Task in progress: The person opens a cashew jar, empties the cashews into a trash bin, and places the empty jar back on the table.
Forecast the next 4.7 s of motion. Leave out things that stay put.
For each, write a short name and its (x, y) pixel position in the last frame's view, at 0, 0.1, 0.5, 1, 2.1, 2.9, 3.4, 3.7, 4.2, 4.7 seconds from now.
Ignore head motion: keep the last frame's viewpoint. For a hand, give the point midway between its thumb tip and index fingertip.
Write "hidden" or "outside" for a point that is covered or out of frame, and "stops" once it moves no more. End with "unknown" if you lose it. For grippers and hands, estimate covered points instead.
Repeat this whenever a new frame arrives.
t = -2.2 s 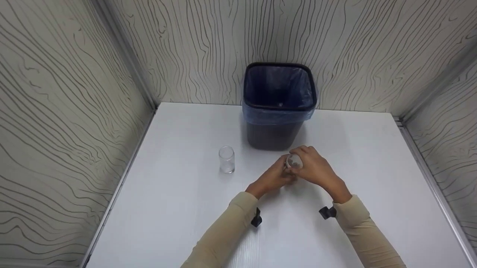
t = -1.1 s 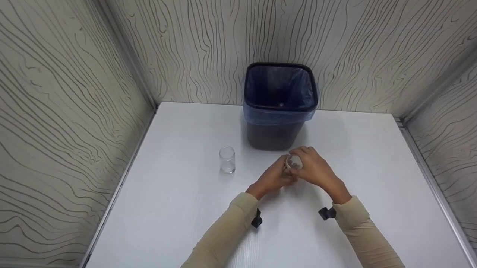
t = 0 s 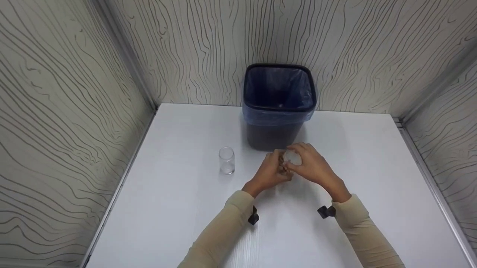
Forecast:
clear jar with cashews: (285, 167) (284, 167) (282, 165) (280, 163) (278, 162) stops
left hand: (295, 170) (294, 169) (292, 167) (290, 165) (285, 166) stops

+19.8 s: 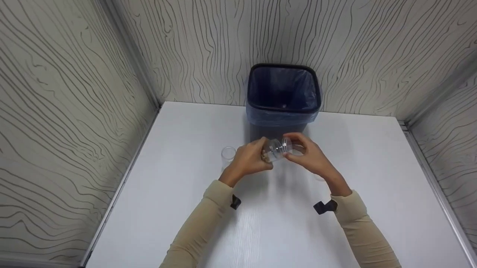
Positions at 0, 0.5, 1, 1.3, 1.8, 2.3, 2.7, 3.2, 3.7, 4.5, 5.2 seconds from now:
clear jar with cashews: (270, 152) (269, 150) (270, 149) (270, 148) (269, 147) (269, 146) (269, 144) (268, 143) (267, 142) (265, 137) (264, 133)
clear plastic jar lid: (287, 146) (288, 146) (290, 147) (292, 149) (294, 151) (295, 151) (295, 153) (295, 154) (297, 157) (299, 162) (299, 165)
left hand: (276, 162) (274, 161) (274, 160) (273, 160) (273, 158) (273, 157) (273, 156) (271, 154) (270, 152) (270, 148) (268, 144)
right hand: (290, 152) (291, 152) (294, 154) (297, 155) (297, 156) (297, 158) (298, 160) (298, 161) (300, 163) (302, 166) (303, 169)

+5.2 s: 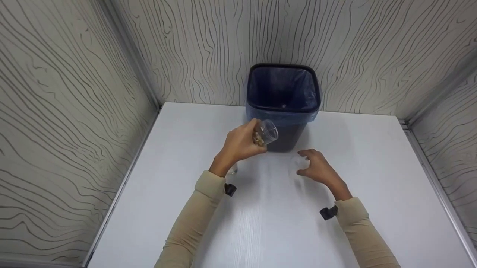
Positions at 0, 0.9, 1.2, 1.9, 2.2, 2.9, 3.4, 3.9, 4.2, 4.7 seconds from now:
clear jar with cashews: (264, 133) (261, 128) (261, 127) (259, 123) (258, 121) (256, 118) (255, 116) (255, 112) stops
left hand: (269, 144) (266, 140) (265, 138) (263, 133) (262, 133) (261, 129) (260, 126) (260, 123) stops
right hand: (303, 169) (305, 174) (305, 175) (306, 177) (306, 177) (306, 177) (305, 172) (309, 161) (313, 152) (319, 140)

